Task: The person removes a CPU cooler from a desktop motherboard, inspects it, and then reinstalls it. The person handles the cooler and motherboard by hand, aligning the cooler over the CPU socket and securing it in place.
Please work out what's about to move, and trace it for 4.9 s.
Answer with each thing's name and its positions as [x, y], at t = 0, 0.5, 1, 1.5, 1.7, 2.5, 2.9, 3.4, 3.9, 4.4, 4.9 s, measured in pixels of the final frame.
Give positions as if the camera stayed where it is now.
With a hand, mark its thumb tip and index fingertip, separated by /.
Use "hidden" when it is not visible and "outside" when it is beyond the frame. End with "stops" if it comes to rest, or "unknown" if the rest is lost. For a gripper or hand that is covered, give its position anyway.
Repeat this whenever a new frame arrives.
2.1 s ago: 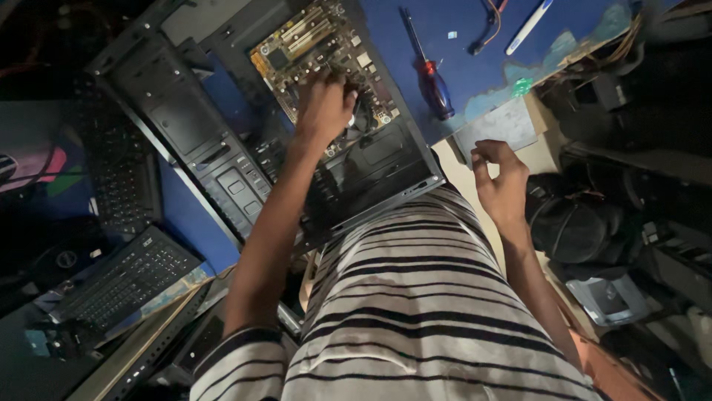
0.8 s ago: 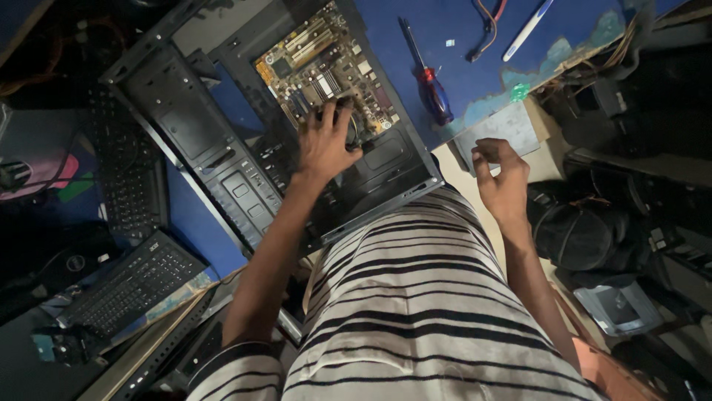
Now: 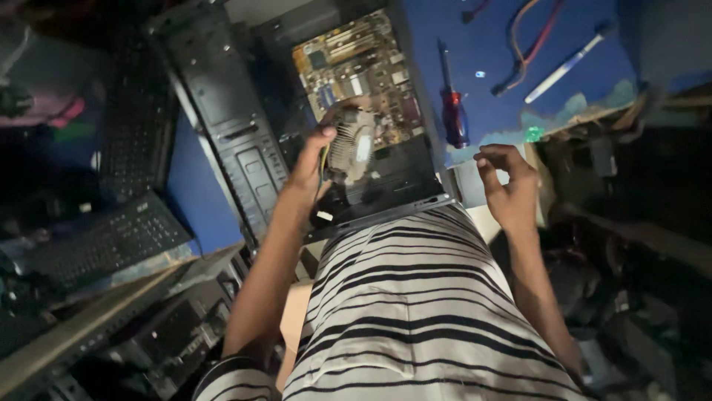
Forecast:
CPU cooler with black fan and aluminium heatsink: [348, 145] [361, 188] [356, 177] [369, 192] [371, 189] [376, 190] [377, 191] [377, 196] [374, 188] stops
left hand: [336, 130]/[360, 102] [386, 231]/[359, 137] [384, 189]/[318, 151] [353, 225]/[355, 191] [347, 234]/[349, 197] [352, 232]/[345, 222] [355, 231]/[344, 229] [345, 228]/[334, 196] [353, 218]/[330, 210] [349, 218]/[324, 204] [356, 219]/[330, 209]
right hand: [483, 161]/[484, 152] [415, 188]/[417, 174] [377, 213]/[375, 151] [390, 213]/[382, 172] [394, 212]/[378, 165] [389, 211]/[376, 162] [393, 210]/[380, 163] [397, 218]/[385, 172] [396, 217]/[392, 168] [387, 212]/[380, 165] [392, 215]/[384, 166]

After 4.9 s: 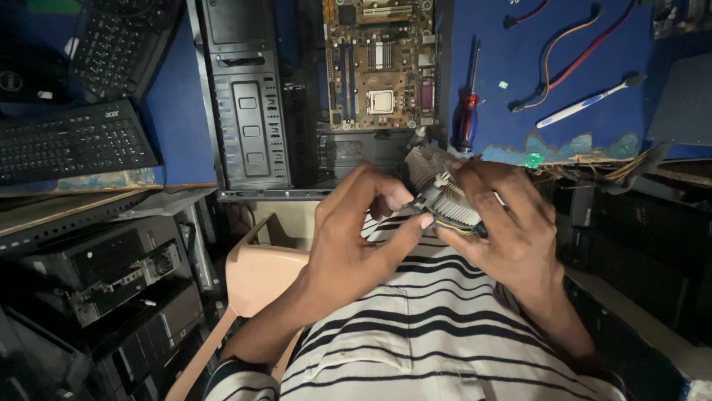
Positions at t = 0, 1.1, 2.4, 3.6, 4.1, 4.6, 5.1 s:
CPU cooler with black fan and aluminium heatsink: [443, 193] [451, 191] [486, 220] [489, 209] [494, 201] [500, 206] [502, 219]
left hand: [423, 222]/[400, 200] [414, 235]/[419, 230] [431, 249]/[422, 207] [451, 259]/[436, 214] [437, 248]/[407, 187] [445, 271]/[403, 201] [431, 258]/[398, 211]
right hand: [436, 223]/[462, 176] [446, 212]/[465, 170] [459, 243]/[498, 191] [464, 234]/[507, 178] [503, 249]/[521, 173] [506, 242]/[534, 171] [571, 248]/[587, 204]

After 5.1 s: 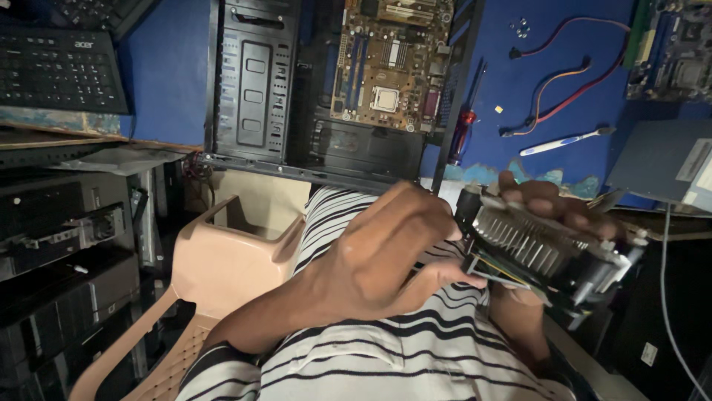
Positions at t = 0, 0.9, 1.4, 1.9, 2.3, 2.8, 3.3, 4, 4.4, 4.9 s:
CPU cooler with black fan and aluminium heatsink: [532, 247] [535, 260] [544, 258] [552, 248] [544, 235] [494, 173] [552, 204] [518, 152] [534, 132] [542, 146]
left hand: [473, 278]/[446, 227] [445, 225]/[452, 217] [458, 241]/[452, 211] [492, 295]/[470, 218] [494, 280]/[462, 220] [457, 180]/[449, 160] [488, 263]/[484, 192] [461, 177]/[456, 139] [470, 188]/[453, 144] [487, 201]/[445, 173]
right hand: [575, 280]/[598, 243] [578, 296]/[581, 251] [570, 293]/[585, 249] [544, 275]/[589, 236] [566, 276]/[606, 215] [499, 204]/[512, 154] [515, 223]/[564, 175] [518, 190]/[523, 141] [550, 174]/[502, 135] [535, 194]/[529, 153]

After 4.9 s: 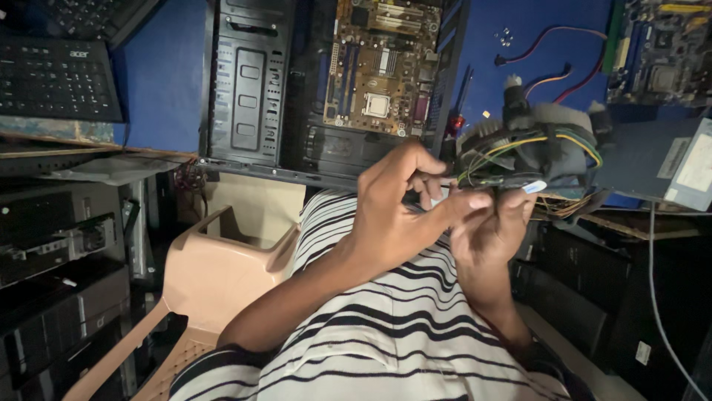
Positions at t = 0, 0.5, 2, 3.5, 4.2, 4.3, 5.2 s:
CPU cooler with black fan and aluminium heatsink: [528, 150] [519, 140] [390, 106] [406, 67] [400, 67] stops
left hand: [480, 203]/[439, 176] [453, 202]/[436, 174] [365, 110]/[348, 125] [430, 151]/[427, 135] stops
right hand: [523, 196]/[516, 158] [515, 180]/[517, 151] [475, 145]/[451, 121] [399, 101]/[410, 51] [398, 103]/[396, 44] [398, 104]/[397, 44] [397, 101]/[402, 45]

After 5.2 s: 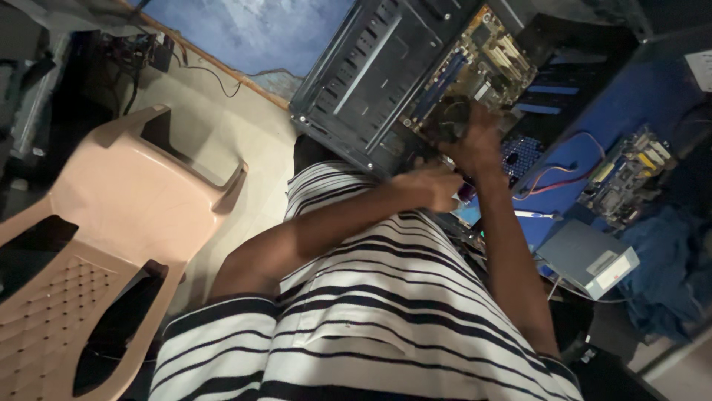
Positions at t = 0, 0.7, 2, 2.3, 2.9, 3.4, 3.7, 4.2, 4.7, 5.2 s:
CPU cooler with black fan and aluminium heatsink: [459, 120] [457, 152] [461, 162] [462, 163] [460, 162] [457, 158] [460, 150] [462, 154] [467, 157] [469, 164]
left hand: [460, 207]/[457, 188] [455, 182]/[469, 166] [441, 131]/[465, 127] [442, 130]/[462, 132] [445, 126]/[450, 128] [476, 132]/[485, 133] [473, 137]/[479, 145] [473, 136]/[476, 147] [480, 142]/[483, 144] [466, 121]/[476, 124]
right hand: [440, 147]/[469, 101] [546, 186]/[571, 169] [441, 200]/[470, 169] [447, 203]/[472, 168] [452, 203]/[475, 169] [444, 202]/[455, 173] [442, 194]/[439, 190] [440, 196]/[469, 163] [443, 194]/[477, 172] [443, 200]/[463, 171]

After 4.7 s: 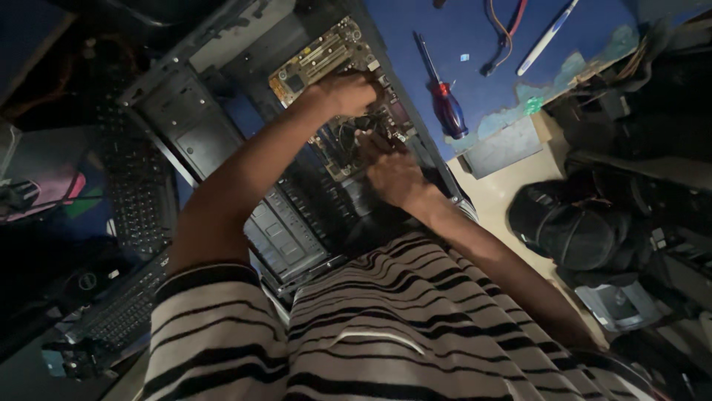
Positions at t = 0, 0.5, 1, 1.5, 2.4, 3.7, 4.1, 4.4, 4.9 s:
CPU cooler with black fan and aluminium heatsink: [360, 131] [360, 137] [369, 140] [374, 140] [379, 141] [393, 125] [396, 124] [397, 123] [387, 129]
left hand: [360, 107]/[368, 102] [324, 125]/[329, 117] [359, 174]/[350, 162] [362, 170]/[353, 163] [374, 173]/[367, 170] [420, 141]/[419, 143] [419, 139]/[420, 132] [396, 110]/[392, 96] [392, 97]/[393, 87]
right hand: [378, 172]/[363, 137] [378, 178]/[358, 149] [394, 167]/[375, 156] [401, 171]/[392, 167] [406, 174]/[384, 155] [528, 136]/[520, 114] [524, 142]/[516, 121] [521, 144]/[515, 123] [517, 146]/[509, 125]

